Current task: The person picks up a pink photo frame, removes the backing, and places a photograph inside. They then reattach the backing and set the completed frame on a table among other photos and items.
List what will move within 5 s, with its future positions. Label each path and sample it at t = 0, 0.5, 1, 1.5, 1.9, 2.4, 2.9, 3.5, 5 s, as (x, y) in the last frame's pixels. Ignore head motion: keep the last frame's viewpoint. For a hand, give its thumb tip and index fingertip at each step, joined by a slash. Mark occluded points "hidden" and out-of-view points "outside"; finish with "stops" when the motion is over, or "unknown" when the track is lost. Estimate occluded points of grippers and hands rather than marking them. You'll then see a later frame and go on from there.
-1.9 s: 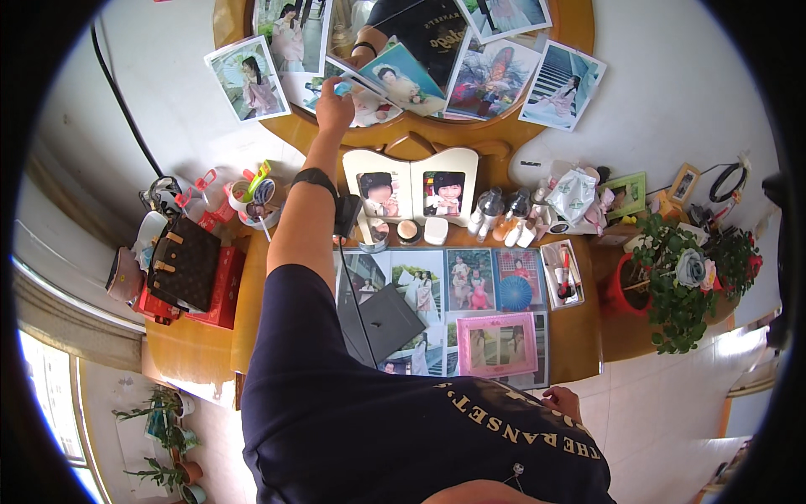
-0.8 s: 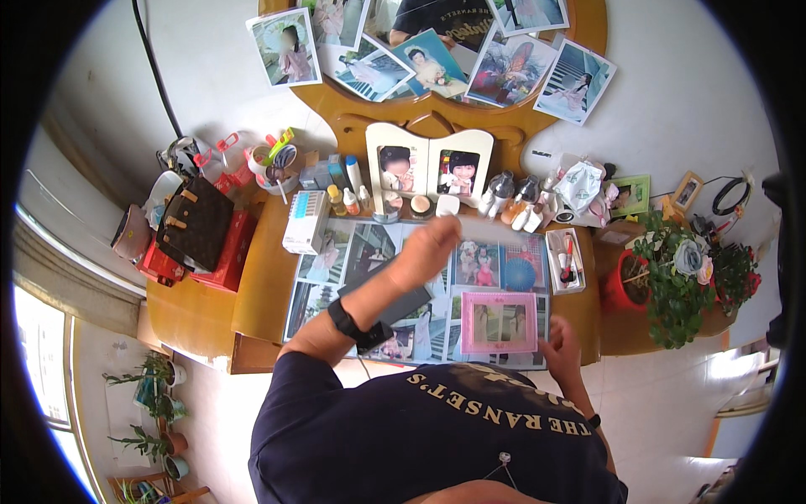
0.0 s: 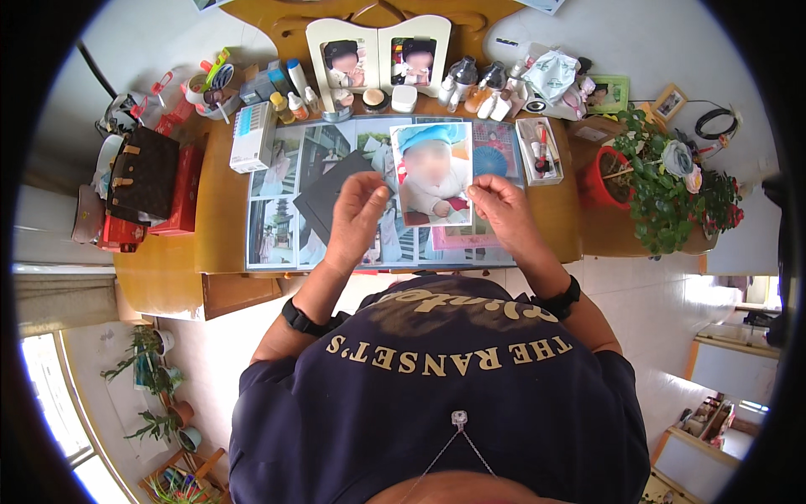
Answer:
baby photograph with blue hat: (432, 174) (436, 184) (449, 195) (427, 223) (445, 238) (428, 224) (442, 239) (427, 228) (441, 232)
left hand: (384, 189)/(382, 177) (404, 207)/(408, 210) (418, 217)/(420, 219) (402, 240)/(402, 244) (419, 250)/(419, 253) (407, 240)/(407, 241) (417, 250)/(417, 251) (409, 251)/(408, 250) (420, 251)/(419, 252)
right hand: (470, 189)/(468, 191) (476, 197)/(473, 200) (486, 212)/(482, 211) (478, 258)/(471, 259) (483, 263)/(477, 261) (488, 261)/(483, 262) (481, 266)/(476, 266) (476, 270)/(471, 269) (475, 260)/(471, 260)

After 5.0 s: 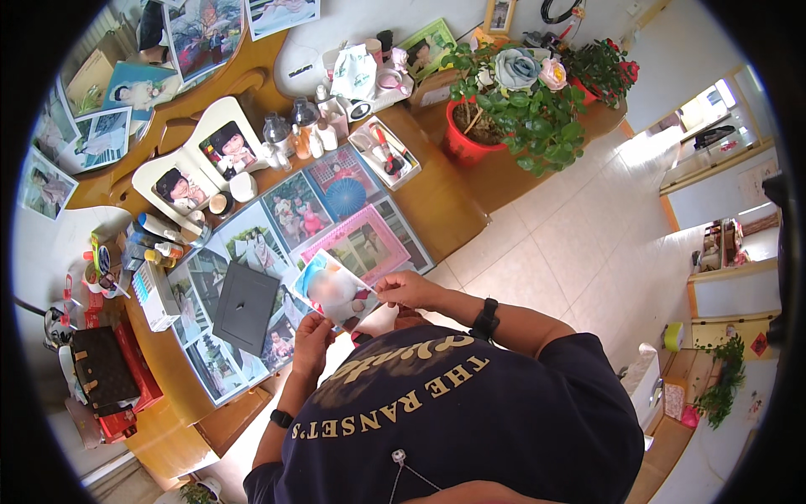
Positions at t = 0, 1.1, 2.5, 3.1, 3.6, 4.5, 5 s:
baby photograph with blue hat: (334, 291) (346, 306) (352, 270) (349, 243) (344, 250) (355, 254) (356, 253)
left hand: (328, 318)/(328, 319) (303, 316)/(318, 310) (322, 282)/(318, 271) (307, 262)/(307, 256) (324, 271)/(318, 258) (335, 277)/(330, 259) (349, 288)/(328, 262)
right hand: (378, 297)/(377, 297) (390, 291)/(386, 287) (394, 273)/(387, 267) (389, 236)/(384, 228) (384, 246)/(376, 238) (394, 264)/(385, 256) (391, 255)/(383, 238)

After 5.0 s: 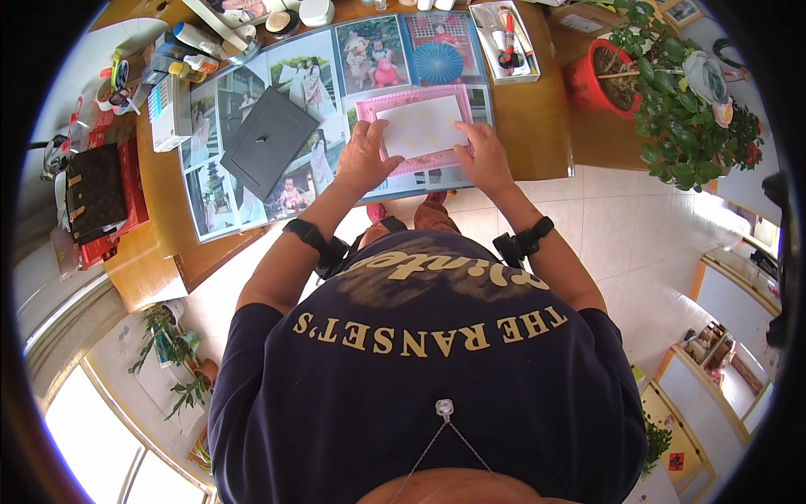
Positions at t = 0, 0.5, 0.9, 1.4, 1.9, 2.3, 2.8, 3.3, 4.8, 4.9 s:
black frame backing board: (270, 142) (270, 142) (270, 142) (270, 142) (271, 145) (268, 156) (387, 163) (411, 145) (419, 129) (420, 130)
left hand: (396, 162)/(384, 124) (394, 166)/(380, 123) (375, 163)/(355, 130) (274, 161)/(241, 140) (271, 158)/(237, 132) (242, 156)/(240, 156) (359, 138)/(362, 127) (352, 137)/(347, 120) (370, 104)/(367, 87) (371, 106)/(367, 89)
right hand: (460, 148)/(460, 126) (459, 151)/(459, 126) (464, 150)/(462, 127) (462, 162)/(459, 143) (457, 176)/(453, 157) (453, 181)/(449, 161) (452, 163)/(445, 166) (470, 146)/(467, 145) (477, 138)/(479, 135) (476, 139)/(478, 136)

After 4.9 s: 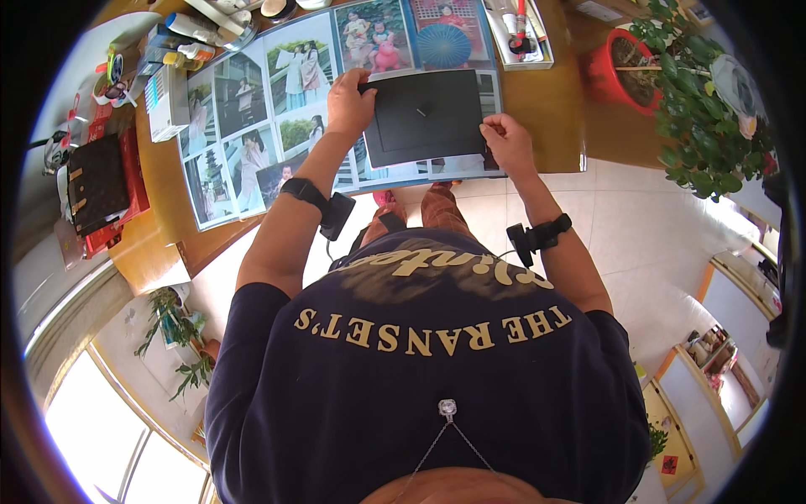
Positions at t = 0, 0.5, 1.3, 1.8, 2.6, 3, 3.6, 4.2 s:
left hand: (372, 90)/(368, 73) (364, 109)/(345, 90) (375, 115)/(375, 90) (416, 132)/(408, 90) (379, 113)/(355, 96) (381, 142)/(370, 115) (385, 153)/(375, 115) (369, 140)/(356, 117)
right hand: (483, 127)/(485, 124) (475, 120)/(484, 106) (459, 110)/(461, 84) (454, 110)/(458, 83) (456, 111)/(462, 82) (462, 113)/(471, 79) (458, 132)/(459, 98) (424, 111)/(424, 102)

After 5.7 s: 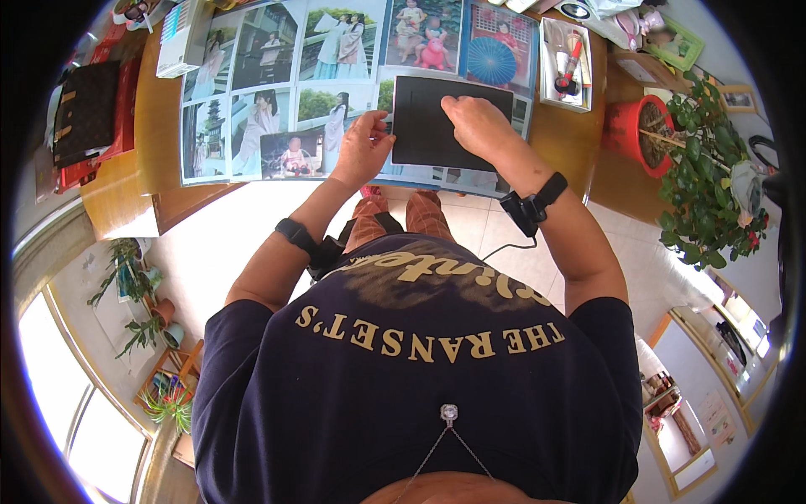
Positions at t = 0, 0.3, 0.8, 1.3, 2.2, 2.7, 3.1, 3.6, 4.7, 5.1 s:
pink photo frame: hidden (395, 122) (454, 86) (454, 86) hidden hidden hidden hidden hidden hidden
left hand: (389, 137)/(385, 115) (393, 138)/(384, 121) (397, 139)/(393, 128) (397, 131)/(392, 117) (398, 139)/(394, 137) (398, 138)/(388, 135) (399, 137)/(403, 102) (415, 156)/(401, 101) (418, 154)/(400, 101) (422, 153)/(449, 125)
right hand: (463, 118)/(457, 111) (468, 118)/(462, 113) (468, 128)/(462, 123) (469, 122)/(463, 118) (469, 115)/(464, 111) (468, 115)/(462, 111) (465, 116)/(430, 95) (457, 145)/(430, 98) (482, 146)/(467, 107) (492, 147)/(509, 102)

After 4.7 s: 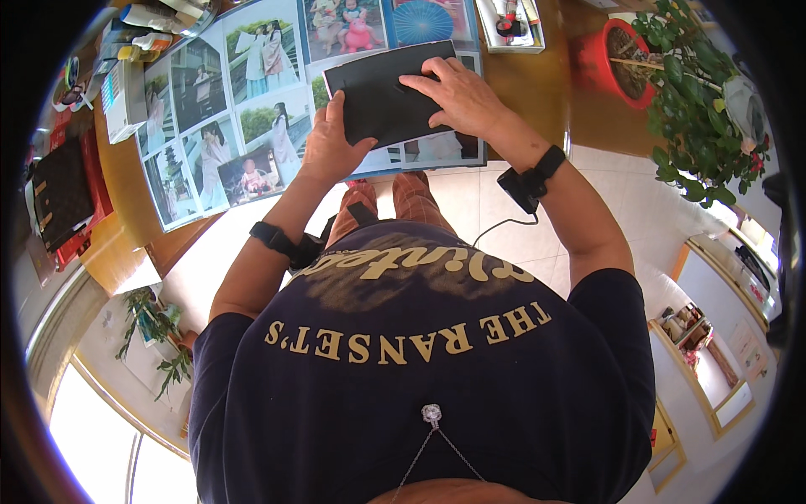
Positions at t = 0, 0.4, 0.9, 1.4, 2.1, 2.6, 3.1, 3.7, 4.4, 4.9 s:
baby photograph with blue hat: hidden hidden hidden hidden hidden hidden hidden hidden (347, 89) (331, 17)
pink photo frame: hidden hidden (401, 89) (400, 87) (400, 88) (404, 96) (401, 95) (393, 104) (342, 99) (339, 21)
left hand: (371, 140)/(338, 92) (373, 139)/(392, 103) (382, 145)/(423, 126) (379, 140)/(420, 126) (380, 136)/(428, 124) (391, 136)/(423, 97) (364, 123)/(354, 87) (333, 98)/(324, 91) (308, 182)/(326, 166) (262, 155)/(251, 110)
right hand: (437, 115)/(408, 79) (448, 113)/(452, 61) (451, 124)/(464, 83) (449, 124)/(461, 85) (455, 111)/(457, 96) (454, 85)/(461, 102) (457, 97)/(456, 99) (457, 108)/(449, 98) (467, 59)/(413, 51) (393, 46)/(385, 19)

